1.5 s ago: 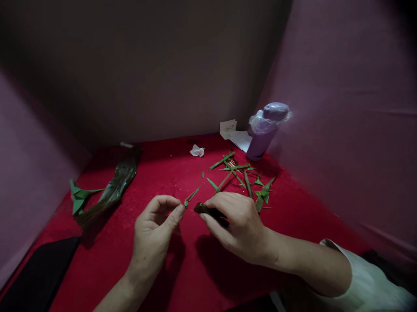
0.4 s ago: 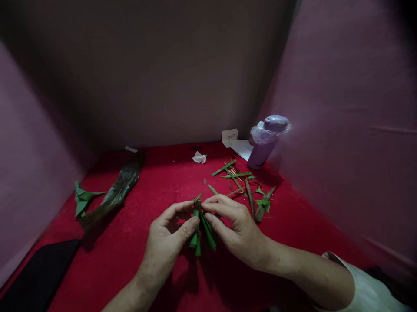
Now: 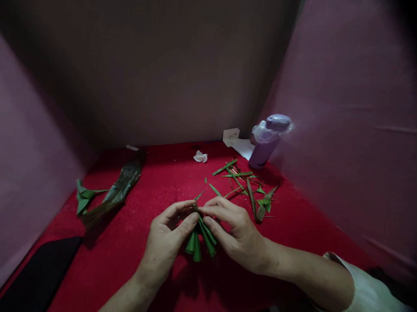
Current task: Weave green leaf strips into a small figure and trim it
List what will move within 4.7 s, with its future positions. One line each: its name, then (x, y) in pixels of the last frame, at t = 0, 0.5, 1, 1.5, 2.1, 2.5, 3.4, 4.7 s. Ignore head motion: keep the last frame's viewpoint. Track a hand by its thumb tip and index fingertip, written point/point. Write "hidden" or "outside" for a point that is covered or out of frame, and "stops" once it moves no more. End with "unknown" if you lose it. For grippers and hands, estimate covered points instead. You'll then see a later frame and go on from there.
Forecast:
woven green leaf figure with wings: (199, 232) (197, 241) (200, 260) (196, 264) (199, 266) (197, 254) (196, 218) (198, 209)
left hand: (198, 214)/(195, 205) (199, 217)/(197, 211) (208, 230)/(207, 226) (207, 232)/(207, 230) (209, 235)/(206, 231) (203, 223)/(201, 223) (196, 216)/(193, 199) (186, 206)/(185, 197)
right hand: (208, 219)/(194, 213) (209, 211)/(202, 212) (206, 223)/(206, 219) (210, 224)/(211, 223) (209, 219)/(212, 223) (214, 196)/(206, 198) (212, 215)/(199, 211) (214, 194)/(209, 195)

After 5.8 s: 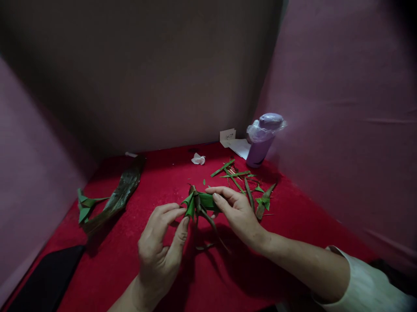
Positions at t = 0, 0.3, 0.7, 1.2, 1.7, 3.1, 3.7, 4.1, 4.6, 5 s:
woven green leaf figure with wings: (197, 203) (197, 201) (196, 202) (194, 204) (193, 207) (198, 208) (197, 210) (194, 211) (193, 220) (192, 220)
left hand: (186, 223)/(187, 214) (176, 218)/(180, 210) (173, 212)/(172, 206) (173, 212)/(171, 207) (177, 217)/(177, 214) (182, 216)/(183, 207) (180, 207)/(180, 207) (185, 204)/(184, 202) (189, 211)/(187, 204) (188, 211)/(191, 207)
right hand: (212, 195)/(205, 192) (213, 193)/(207, 191) (214, 193)/(208, 191) (213, 194)/(206, 194) (210, 196)/(205, 196) (210, 197)/(204, 196) (215, 196)/(207, 195) (215, 202)/(206, 198) (215, 215)/(202, 206) (211, 212)/(205, 201)

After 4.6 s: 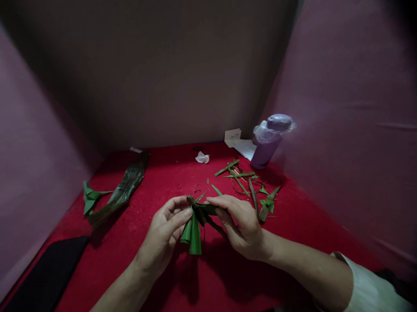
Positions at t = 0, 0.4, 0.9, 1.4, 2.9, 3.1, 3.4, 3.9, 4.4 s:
left hand: (193, 208)/(191, 201) (193, 208)/(196, 204) (194, 210)/(197, 204) (194, 210)/(197, 203) (195, 211)/(199, 203) stops
right hand: (220, 213)/(207, 204) (216, 210)/(210, 199) (217, 203)/(210, 198) (217, 208)/(210, 200) stops

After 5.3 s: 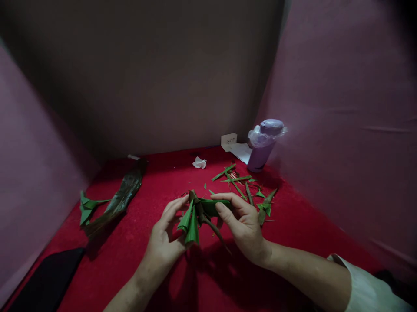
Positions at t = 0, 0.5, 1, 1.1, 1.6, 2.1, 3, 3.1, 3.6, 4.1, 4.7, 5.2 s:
left hand: (198, 232)/(190, 198) (194, 221)/(187, 195) (182, 210)/(185, 200) (183, 209)/(186, 201) (181, 209)/(189, 205) (180, 206)/(189, 202) (194, 220)/(183, 200) (189, 216)/(182, 203) (178, 210)/(180, 202) (182, 217)/(182, 205) (187, 214)/(176, 195) (191, 220)/(186, 203)
right hand: (217, 205)/(212, 200) (214, 210)/(209, 204) (212, 213)/(206, 206) (211, 213)/(205, 206) (210, 213)/(205, 206) (209, 211)/(205, 206) (213, 206)/(208, 204) (211, 209)/(206, 207) (210, 214)/(207, 202) (209, 218)/(202, 205) (208, 210)/(209, 210) (205, 209)/(212, 218)

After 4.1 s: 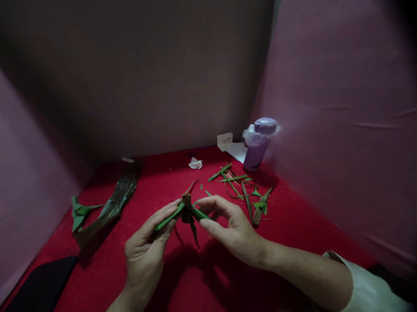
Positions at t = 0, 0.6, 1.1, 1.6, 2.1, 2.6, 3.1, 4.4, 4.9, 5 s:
woven green leaf figure with wings: (186, 211) (188, 213) (186, 220) (182, 219) (181, 219) (180, 219) (183, 218) (187, 217) (190, 219) (190, 220)
left hand: (176, 221)/(176, 208) (181, 218)/(170, 198) (185, 223)/(181, 206) (183, 220)/(180, 209) (179, 212)/(178, 210) (167, 210)/(172, 201) (176, 216)/(168, 200) (168, 210)/(171, 211) (175, 213)/(177, 214) (175, 213)/(178, 215)
right hand: (203, 221)/(197, 208) (202, 213)/(204, 212) (199, 212)/(208, 221) (195, 219)/(198, 222) (198, 215)/(202, 220) (198, 213)/(201, 218) (201, 210)/(204, 216) (205, 206)/(206, 209) (204, 205)/(207, 212) (203, 207)/(206, 214)

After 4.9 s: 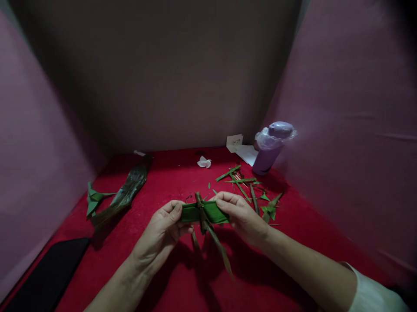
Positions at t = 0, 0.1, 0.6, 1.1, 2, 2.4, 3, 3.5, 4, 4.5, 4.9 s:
woven green leaf figure with wings: (201, 213) (201, 214) (203, 220) (205, 227) (202, 205) (196, 214) (196, 217) (182, 216) (187, 226) (202, 227) (206, 228)
left hand: (187, 205)/(188, 207) (187, 206)/(189, 209) (194, 209)/(199, 213) (198, 214)/(202, 221) (187, 205)/(191, 198) (197, 214)/(196, 209) (196, 213)/(197, 209) (181, 209)/(191, 207) (192, 218)/(195, 221) (203, 224)/(200, 209) (205, 224)/(201, 209)
right hand: (217, 201)/(218, 209) (215, 202)/(216, 210) (211, 211)/(210, 217) (208, 220)/(206, 224) (220, 196)/(222, 203) (215, 208)/(217, 213) (214, 213)/(216, 217) (229, 217)/(215, 216) (217, 214)/(213, 222) (221, 214)/(220, 211) (224, 210)/(224, 219)

